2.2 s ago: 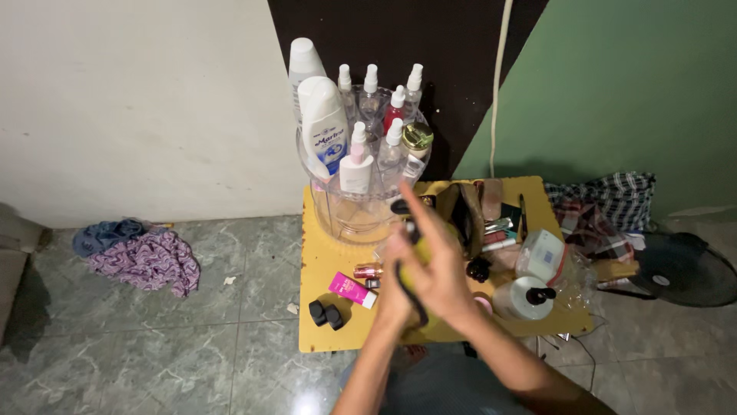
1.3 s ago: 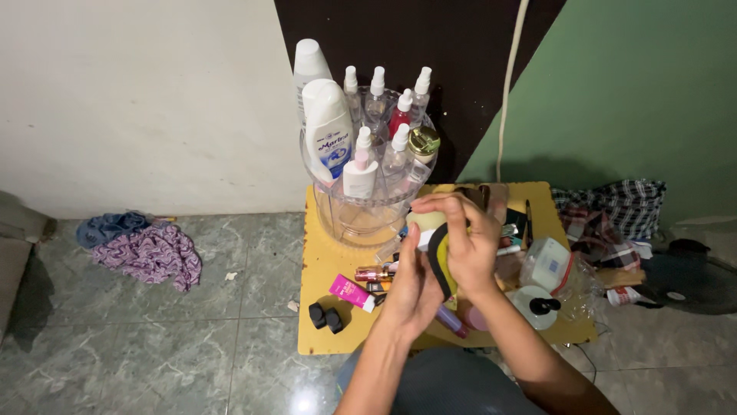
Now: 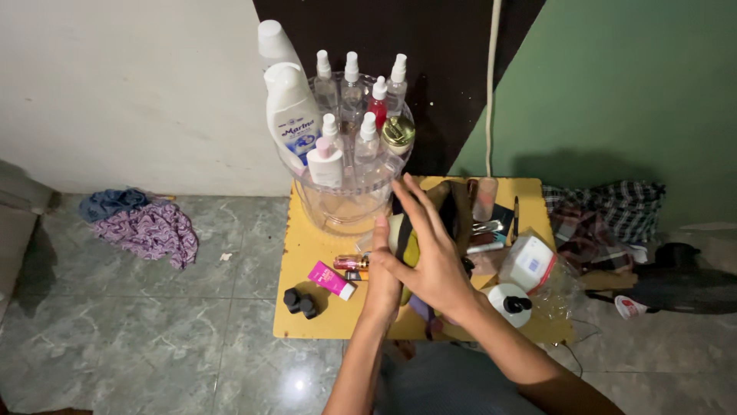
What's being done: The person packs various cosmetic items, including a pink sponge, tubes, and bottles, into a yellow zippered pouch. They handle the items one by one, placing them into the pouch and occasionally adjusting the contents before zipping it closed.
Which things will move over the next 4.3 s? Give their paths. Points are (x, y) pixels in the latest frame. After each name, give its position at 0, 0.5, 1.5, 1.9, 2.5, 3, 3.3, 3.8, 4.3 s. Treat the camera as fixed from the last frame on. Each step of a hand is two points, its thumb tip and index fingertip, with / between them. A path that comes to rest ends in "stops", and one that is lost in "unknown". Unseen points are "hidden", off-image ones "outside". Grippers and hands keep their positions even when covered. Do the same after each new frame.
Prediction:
yellow cloth with black trim: (410, 248) (459, 288) (488, 232) (503, 230) (535, 238) (538, 251) (543, 226) (503, 216) (454, 224)
small cream jar with white lid: (395, 234) (450, 239) (351, 201) (357, 203) (360, 189) stops
round pink jar: (458, 309) (458, 309) (458, 309) (458, 309) (458, 309) (452, 279) (467, 222) (501, 215) hidden
left hand: (379, 223)/(415, 217) (443, 222)/(452, 233) (364, 202)/(336, 186) (365, 200)/(340, 192) (430, 267)/(408, 251) (450, 302)/(433, 276) (452, 235)/(427, 213) (500, 236)/(476, 193) (464, 232)/(445, 198)
right hand: (378, 254)/(401, 185) (460, 198)/(437, 187) (519, 180)/(500, 189) (560, 179)/(539, 184) (594, 191)/(570, 195) (588, 203)/(568, 209) (618, 180)/(584, 168) (502, 156)/(484, 182) (439, 247)/(429, 184)

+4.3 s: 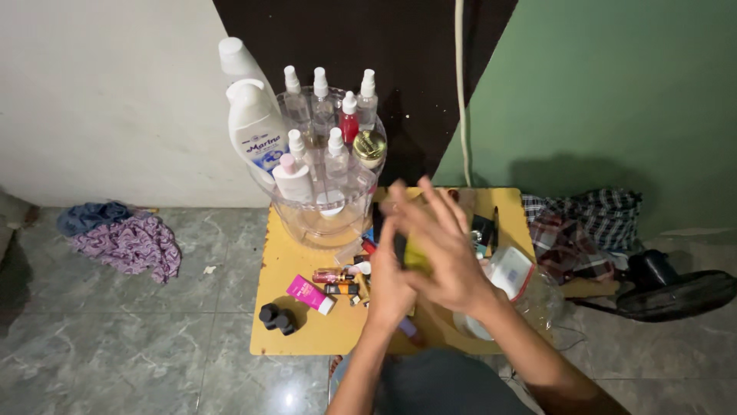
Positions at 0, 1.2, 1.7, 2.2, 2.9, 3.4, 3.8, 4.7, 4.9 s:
yellow cloth with black trim: (412, 248) (472, 255) (480, 312) (473, 284) (471, 264) (489, 292) (470, 283) (458, 339) (458, 299)
round pink jar: hidden (435, 258) (488, 269) (492, 281) (466, 281) (469, 286) (447, 281) (471, 296) (442, 282)
left hand: (431, 250)/(412, 217) (408, 239)/(413, 236) (484, 270)/(457, 233) (492, 292)/(457, 232) (437, 258)/(432, 234) (425, 257)/(443, 250) (427, 255)/(434, 253) (484, 285)/(445, 245) (456, 267)/(423, 244)
right hand: (396, 272)/(388, 207) (518, 183)/(472, 195) (540, 179)/(507, 218) (454, 228)/(436, 226) (447, 242)/(436, 245) (486, 225)/(487, 167) (448, 297)/(453, 244) (450, 228)/(427, 250) (439, 232)/(430, 251)

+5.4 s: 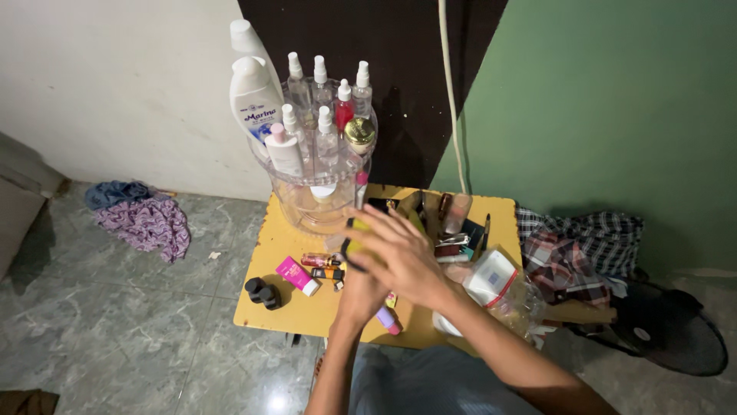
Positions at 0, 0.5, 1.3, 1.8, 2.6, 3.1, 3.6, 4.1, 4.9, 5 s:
yellow cloth with black trim: (363, 242) (415, 233) (411, 287) (397, 252) (443, 242) (430, 254) (434, 255) (439, 293) (397, 297) (416, 333)
round pink jar: (384, 239) (382, 240) (396, 245) (385, 245) (424, 249) (415, 244) (422, 237) (431, 242) (428, 231) (430, 232)
left hand: (397, 269)/(395, 242) (396, 255)/(372, 224) (408, 256)/(390, 226) (405, 250)/(390, 232) (443, 260)/(424, 234) (409, 236)/(413, 237) (424, 229)/(415, 222) (434, 243)/(424, 231) (442, 242)/(422, 217) (448, 250)/(432, 218)
right hand: (360, 251)/(354, 222) (426, 190)/(415, 190) (416, 189)/(408, 204) (382, 235)/(384, 224) (472, 216)/(449, 225) (419, 211)/(414, 214) (463, 202)/(475, 184) (458, 192)/(449, 212) (453, 207)/(428, 213) (440, 207)/(419, 215)

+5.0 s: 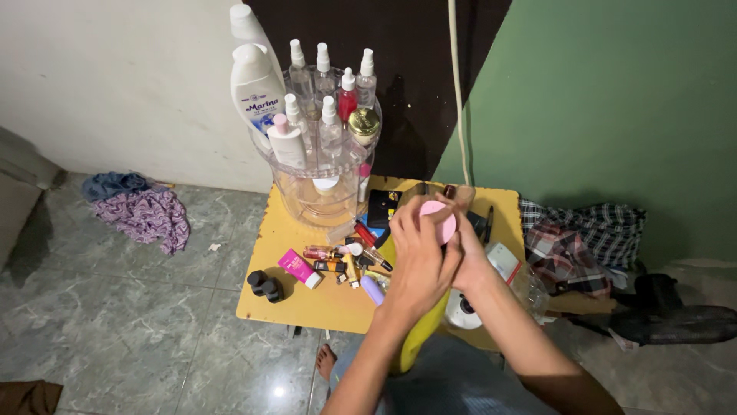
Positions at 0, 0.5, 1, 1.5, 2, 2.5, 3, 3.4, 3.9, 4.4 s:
yellow cloth with black trim: (421, 323) (428, 248) (435, 278) (425, 292) (454, 211) (401, 288) (421, 217) (390, 299) (413, 230) (412, 224)
round pink jar: (436, 221) (415, 216) (411, 224) (413, 227) (393, 224) (398, 229) (403, 233) stops
left hand: (455, 239)/(439, 207) (428, 219)/(401, 209) (413, 218)/(406, 209) (436, 243)/(408, 204) (414, 234)/(387, 217) (412, 240)/(395, 205) (393, 245)/(373, 202) (411, 253)/(400, 216) (416, 244)/(412, 206) (409, 244)/(403, 206)
right hand: (445, 195)/(424, 204) (441, 199)/(425, 187) (419, 196)/(396, 184) (425, 196)/(407, 207) (467, 162)/(463, 161) (410, 194)/(383, 179) (384, 237)/(376, 193) (409, 193)/(380, 208) (419, 184)/(392, 201) (407, 192)/(394, 200)

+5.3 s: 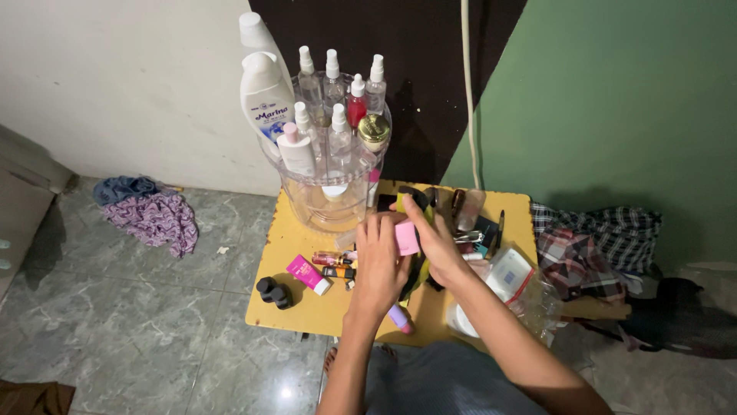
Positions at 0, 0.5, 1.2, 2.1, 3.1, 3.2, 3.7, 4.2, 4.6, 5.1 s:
yellow cloth with black trim: (418, 240) (423, 241) (440, 214) (399, 234) (423, 280) (429, 269) (396, 261) (390, 245) (396, 251) (382, 221)
round pink jar: (405, 239) (411, 241) (405, 234) hidden (414, 259) (407, 251) (369, 251) (377, 243) (378, 249) (381, 234)
left hand: (407, 252)/(400, 216) (413, 258)/(404, 221) (391, 234)/(391, 207) (381, 243)/(402, 223) (406, 242)/(414, 225) (398, 242)/(403, 221) (375, 242)/(389, 230) (359, 235)/(381, 216) (354, 229)/(387, 217) (369, 228)/(385, 213)
right hand: (415, 198)/(395, 211) (421, 194)/(405, 208) (424, 204)/(416, 208) (383, 219)/(392, 215) (424, 174)/(415, 195) (463, 137)/(432, 165) (368, 230)/(378, 238) (389, 231)/(384, 159) (381, 225)/(372, 216) (362, 216)/(362, 176)

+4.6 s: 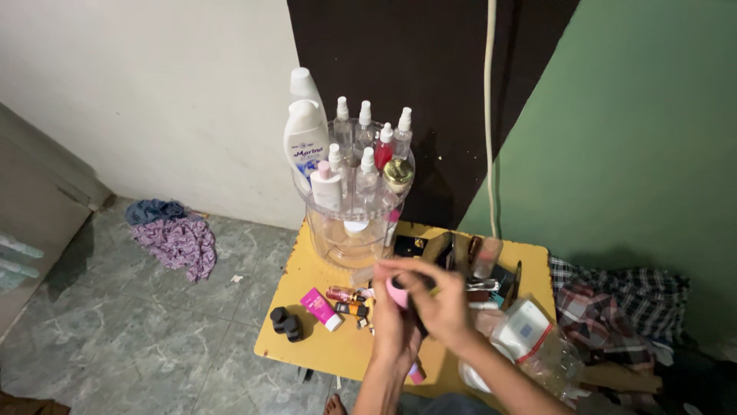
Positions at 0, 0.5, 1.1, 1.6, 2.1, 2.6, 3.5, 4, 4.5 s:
yellow cloth with black trim: (417, 294) (405, 263) (442, 259) (433, 301) (434, 253) (449, 254) (403, 268) (440, 335) (435, 291)
round pink jar: (397, 290) (401, 276) (406, 257) (429, 274) (417, 257) (420, 268) (424, 277) (427, 282) (417, 296)
left hand: (376, 269)/(408, 259) (390, 269)/(406, 256) (378, 242)/(406, 244) (424, 258)/(432, 256) (406, 250)/(420, 250) (401, 253)/(416, 257) (398, 269)/(415, 256) (417, 271)/(429, 265) (407, 279)/(422, 279)
right hand: (404, 267)/(395, 257) (387, 257)/(389, 220) (490, 179)/(448, 196) (451, 218)/(429, 240) (409, 244)/(416, 234) (444, 203)/(440, 188) (392, 266)/(388, 226) (462, 199)/(456, 205) (419, 255)/(414, 268)

